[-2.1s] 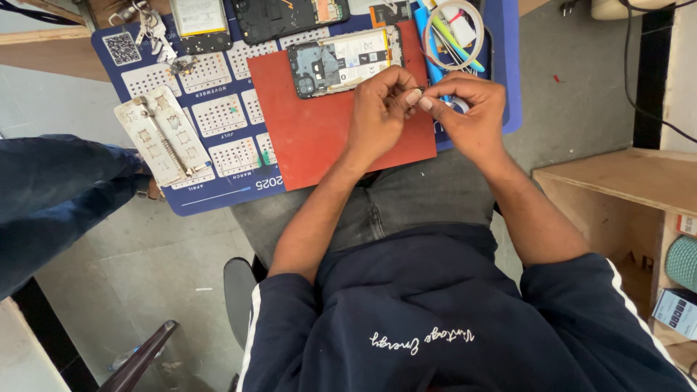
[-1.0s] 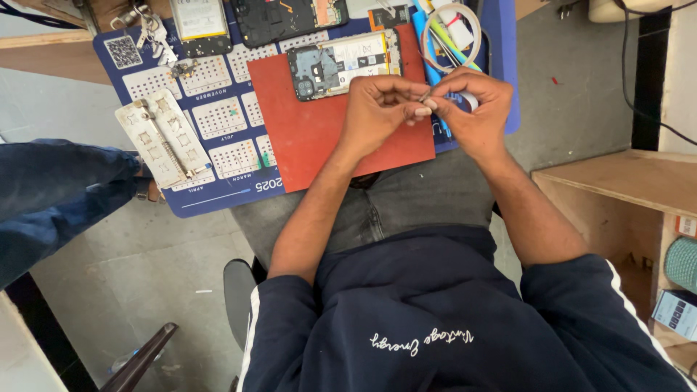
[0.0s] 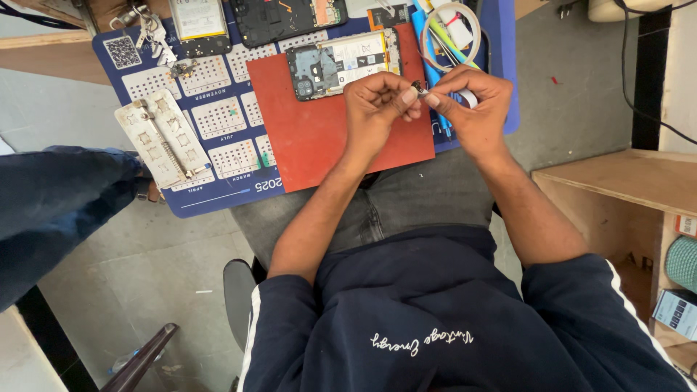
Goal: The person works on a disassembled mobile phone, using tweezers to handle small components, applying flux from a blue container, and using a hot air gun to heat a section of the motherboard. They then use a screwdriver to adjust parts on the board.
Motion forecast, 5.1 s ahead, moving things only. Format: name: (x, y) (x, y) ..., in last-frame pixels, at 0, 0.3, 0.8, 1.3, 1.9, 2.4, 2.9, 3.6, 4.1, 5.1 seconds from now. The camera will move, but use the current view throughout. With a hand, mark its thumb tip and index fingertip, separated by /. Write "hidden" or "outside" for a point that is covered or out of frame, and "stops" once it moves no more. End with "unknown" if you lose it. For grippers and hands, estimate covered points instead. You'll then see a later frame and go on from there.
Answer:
curled white paper strip: (468, 98) (463, 98) (451, 103) (427, 135) (443, 130) (427, 124) (433, 121) (429, 129) (464, 91) (412, 126)
left hand: (412, 86)/(414, 89) (408, 81)/(411, 91) (420, 90)/(420, 97) (419, 95)/(416, 108) (416, 93)/(421, 85) (419, 87)/(423, 83) (421, 93)/(425, 91) (419, 89)/(408, 99) (406, 78)/(401, 91) (419, 89)/(414, 99)
right hand: (425, 95)/(435, 93) (422, 100)/(430, 95) (422, 113)/(423, 70) (427, 103)/(432, 97) (434, 93)/(433, 86) (433, 88)/(435, 87) (431, 89)/(432, 88) (426, 101)/(423, 99) (460, 69)/(453, 46) (424, 99)/(424, 97)

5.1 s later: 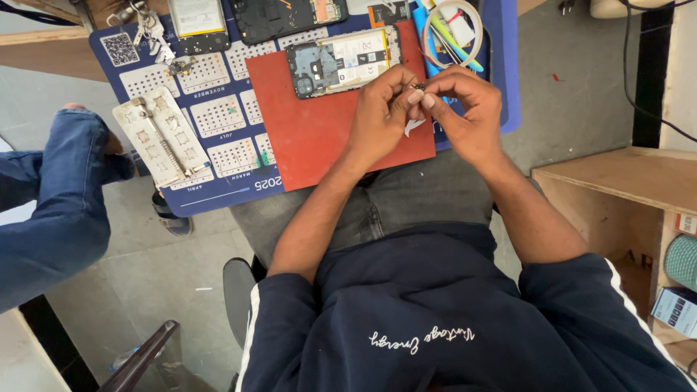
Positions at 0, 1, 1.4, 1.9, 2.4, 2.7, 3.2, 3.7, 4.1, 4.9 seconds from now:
small circuit board with white label: (418, 90) (422, 86) (428, 87) (423, 83) (415, 89) (420, 87) (367, 74) (415, 78) (423, 89) (417, 98)
left hand: (420, 86)/(414, 97) (421, 80)/(416, 85) (426, 87)/(419, 90) (418, 78)/(416, 70) (414, 84)/(417, 86) (423, 92)/(420, 87) (375, 68)/(371, 70) (413, 82)/(411, 71) (424, 97)/(424, 86) (419, 102)/(424, 94)
right hand: (425, 97)/(425, 95) (433, 91)/(434, 81) (433, 89)/(433, 93) (424, 90)/(427, 77) (424, 96)/(428, 85) (430, 90)/(430, 83) (421, 127)/(400, 117) (447, 78)/(449, 49) (440, 87)/(439, 80) (433, 99)/(433, 95)

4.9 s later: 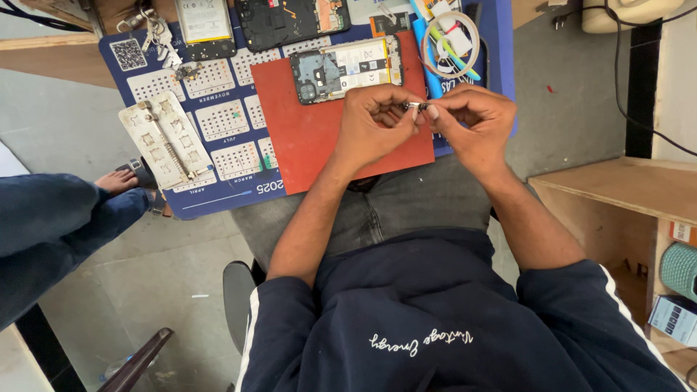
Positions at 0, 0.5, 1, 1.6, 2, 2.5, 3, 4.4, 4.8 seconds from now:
small circuit board with white label: (416, 106) (420, 107) (421, 99) (431, 96) (404, 104) (405, 95) (402, 96) (350, 155) (358, 162)
white spring-loaded PCB holder: (166, 140) (166, 140) (166, 140) (166, 140) (166, 140) (173, 139) (319, 153) (330, 140) (330, 141)
left hand: (418, 110)/(423, 102) (417, 100)/(408, 108) (423, 102)/(421, 101) (432, 93)/(420, 100) (200, 84)/(186, 84) (165, 136)/(153, 129) (318, 156)/(313, 132) (348, 184)/(335, 160) (348, 189)/(335, 165)
right hand: (432, 107)/(432, 103) (432, 108)/(428, 102) (434, 106)/(436, 97) (434, 102)/(439, 91) (416, 109)/(418, 96) (416, 101)/(419, 89) (414, 104)/(416, 90) (364, 156)/(358, 148) (373, 157)/(365, 150)

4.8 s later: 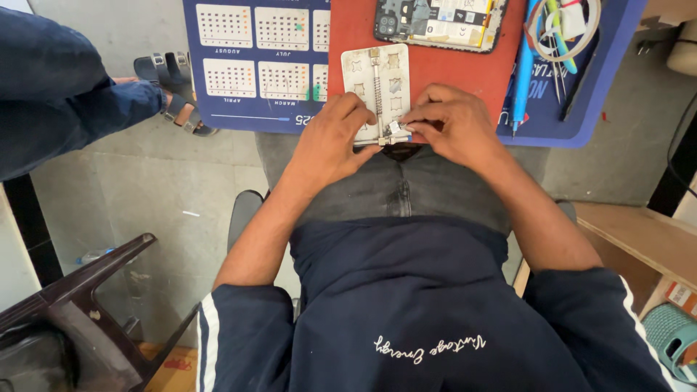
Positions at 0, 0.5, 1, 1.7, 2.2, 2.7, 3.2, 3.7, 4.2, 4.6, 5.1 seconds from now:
small circuit board with white label: (394, 127) (409, 129) (399, 133) (387, 131) (370, 130) (370, 128) (373, 128) (371, 126) stops
left hand: (376, 152)/(372, 122) (399, 150)/(394, 142) (394, 150)/(385, 138) (373, 146)/(369, 136) (355, 130)/(359, 125) (362, 143)/(354, 113) (371, 144)/(349, 101) (368, 147)/(360, 114) (361, 143)/(363, 121) (356, 142)/(360, 118) (371, 146)/(347, 122)
right hand: (412, 127)/(406, 117) (436, 125)/(421, 121) (413, 137)/(407, 125) (408, 127)/(395, 122) (383, 130)/(377, 125) (390, 125)/(383, 108) (387, 125)/(378, 115) (386, 120)/(381, 113) (384, 115)/(380, 111) (381, 118)/(377, 113) (379, 125)/(373, 117)

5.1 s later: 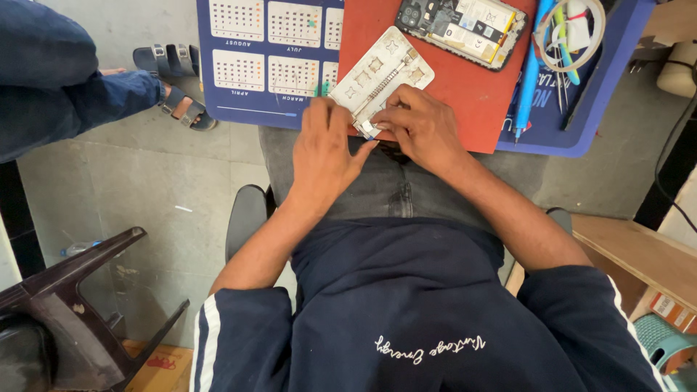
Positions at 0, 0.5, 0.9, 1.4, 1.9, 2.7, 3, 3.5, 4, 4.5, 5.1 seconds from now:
small circuit board with white label: (369, 127) (366, 130) (359, 124) (362, 122) (364, 122) (364, 124) (361, 123) (364, 113) (365, 125) stops
left hand: (372, 147)/(350, 121) (370, 141)/(355, 128) (355, 138)/(347, 131) (349, 148)/(353, 135) (355, 140)/(352, 133) (361, 136)/(353, 109) (359, 136)/(349, 112) (360, 133)/(355, 105) (358, 135)/(346, 101) (355, 132)/(353, 103) (359, 133)/(341, 85)
right hand: (381, 126)/(376, 118) (378, 133)/(373, 122) (375, 127)/(366, 119) (377, 136)/(368, 125) (368, 136)/(370, 125) (381, 124)/(373, 117) (383, 128)/(370, 122) (389, 115)/(372, 107) (386, 128)/(374, 123) (379, 125)/(368, 118) (386, 117)/(380, 110)

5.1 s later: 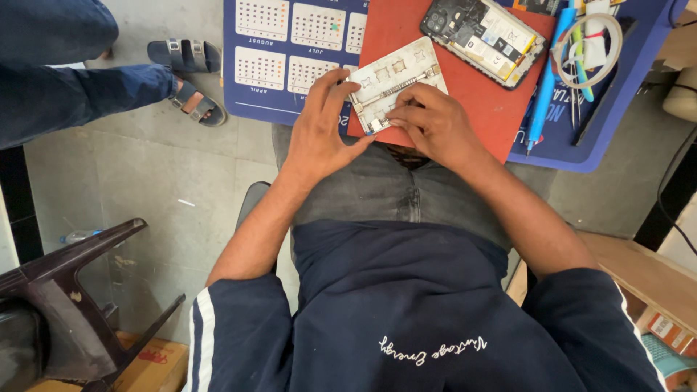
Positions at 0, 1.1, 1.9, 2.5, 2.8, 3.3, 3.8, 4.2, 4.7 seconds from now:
left hand: (369, 137)/(355, 89) (370, 137)/(354, 115) (369, 141)/(358, 118) (366, 143)/(355, 120) (364, 140)/(354, 120) (365, 141)/(355, 116) (364, 136)/(347, 75) stops
right hand: (397, 123)/(392, 115) (387, 126)/(390, 119) (393, 122)/(397, 118) (387, 121)/(388, 115) (383, 115)/(385, 108) (398, 116)/(398, 112) (399, 122)/(397, 119) (392, 125)/(390, 122) (387, 121)/(385, 118)

